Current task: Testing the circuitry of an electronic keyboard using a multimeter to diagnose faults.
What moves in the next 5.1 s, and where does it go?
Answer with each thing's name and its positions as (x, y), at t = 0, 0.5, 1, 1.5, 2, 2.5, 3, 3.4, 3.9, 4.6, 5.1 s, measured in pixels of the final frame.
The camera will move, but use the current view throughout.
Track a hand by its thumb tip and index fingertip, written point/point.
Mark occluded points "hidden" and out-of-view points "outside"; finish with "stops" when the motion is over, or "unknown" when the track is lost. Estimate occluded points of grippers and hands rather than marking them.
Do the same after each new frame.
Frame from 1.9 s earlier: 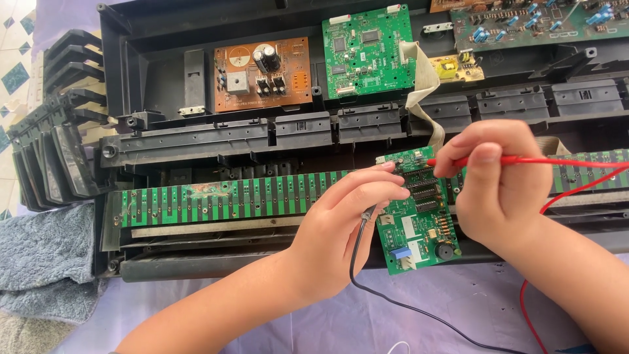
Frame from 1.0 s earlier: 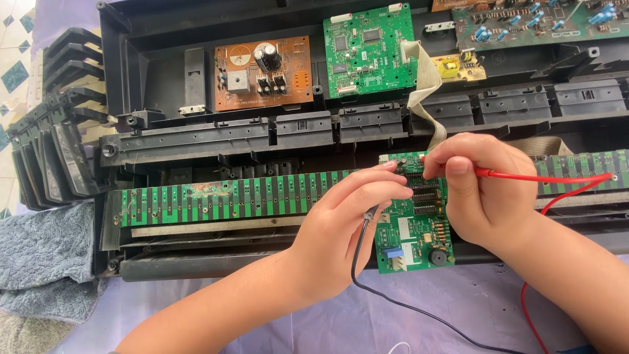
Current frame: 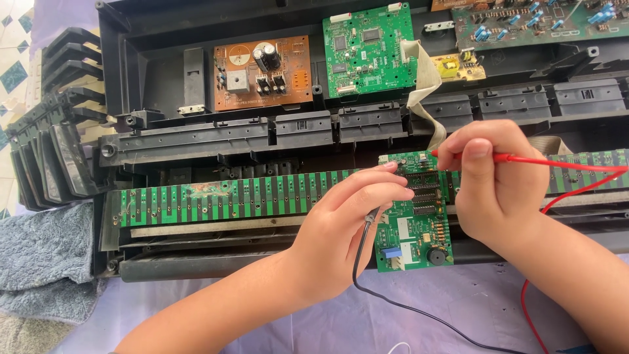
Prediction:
red multimeter probe: (468, 155) (473, 152) (462, 163) (451, 175) (446, 180) (453, 179) (445, 184) (447, 183) (448, 181) stops
right hand: (480, 143)/(454, 146) (501, 130)/(470, 137) (475, 148)/(448, 151) (456, 169)/(426, 166) (448, 181)/(422, 173) (454, 173)/(429, 168) (446, 184)/(422, 177) (447, 182)/(426, 176) (450, 179)/(427, 174) (447, 174)/(423, 169) (448, 175)/(422, 169)

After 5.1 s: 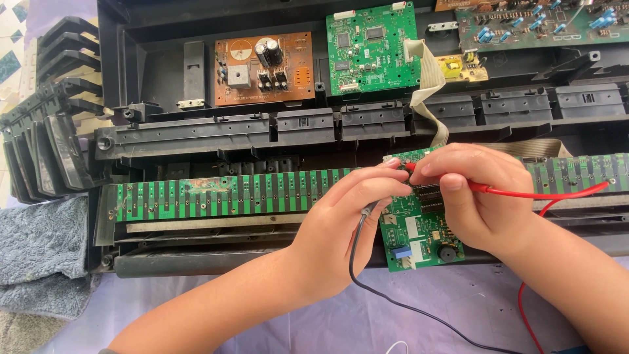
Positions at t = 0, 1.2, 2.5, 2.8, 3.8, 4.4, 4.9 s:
red multimeter probe: (448, 179) (448, 181) (455, 189) (458, 191) (438, 208) (439, 212) (448, 209)
black multimeter probe: (374, 202) (370, 206) (374, 203) (376, 205) (361, 190) (364, 192) (366, 195)
left hand: (382, 201)/(406, 191) (382, 203)/(401, 192) (380, 202)/(401, 193) (385, 204)/(401, 195) (366, 188)/(379, 181) (370, 190)/(382, 182) (370, 191)/(386, 186)
right hand: (453, 175)/(426, 169) (451, 179)/(425, 173) (454, 182)/(434, 182) (463, 187)/(437, 186) (431, 208)/(413, 207) (427, 211)/(406, 213) (445, 198)/(421, 210)

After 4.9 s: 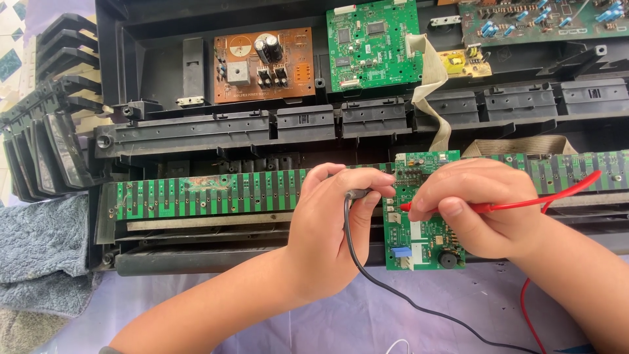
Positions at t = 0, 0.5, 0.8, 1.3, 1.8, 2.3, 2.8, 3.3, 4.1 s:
red multimeter probe: (448, 207) (455, 199) (490, 174) (480, 169) (466, 188) (467, 190) (466, 188) (465, 198) (471, 189)
black multimeter probe: (366, 193) (365, 192) (365, 191) (373, 241) (397, 233) (400, 230) (402, 234) (401, 230) (396, 225)
left hand: (370, 189)/(385, 184) (369, 190)/(386, 184) (366, 190)/(385, 187) (386, 225)/(402, 228) (410, 233)/(414, 232) (410, 230)/(417, 225) (414, 238)/(421, 230) (410, 231)/(418, 225) (405, 226)/(415, 223)
right hand: (445, 196)/(421, 208) (455, 177)/(428, 197) (522, 137)/(472, 157) (500, 146)/(458, 165) (466, 166)/(431, 181) (476, 169)/(437, 187) (469, 164)/(432, 181) (462, 178)/(435, 198) (480, 159)/(443, 183)

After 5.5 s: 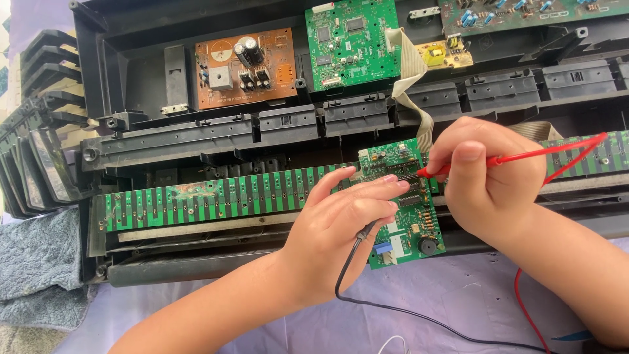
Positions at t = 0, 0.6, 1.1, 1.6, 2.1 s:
black multimeter probe: (374, 221) (364, 211) (363, 212) (358, 208) (353, 215)
left hand: (382, 215)/(389, 217) (379, 206)/(389, 203) (378, 207)/(386, 205) (373, 204)/(381, 202) (368, 207)/(379, 203)
right hand: (474, 144)/(437, 168) (472, 145)/(432, 165) (458, 153)/(423, 169) (470, 143)/(430, 166) (479, 176)/(440, 162)

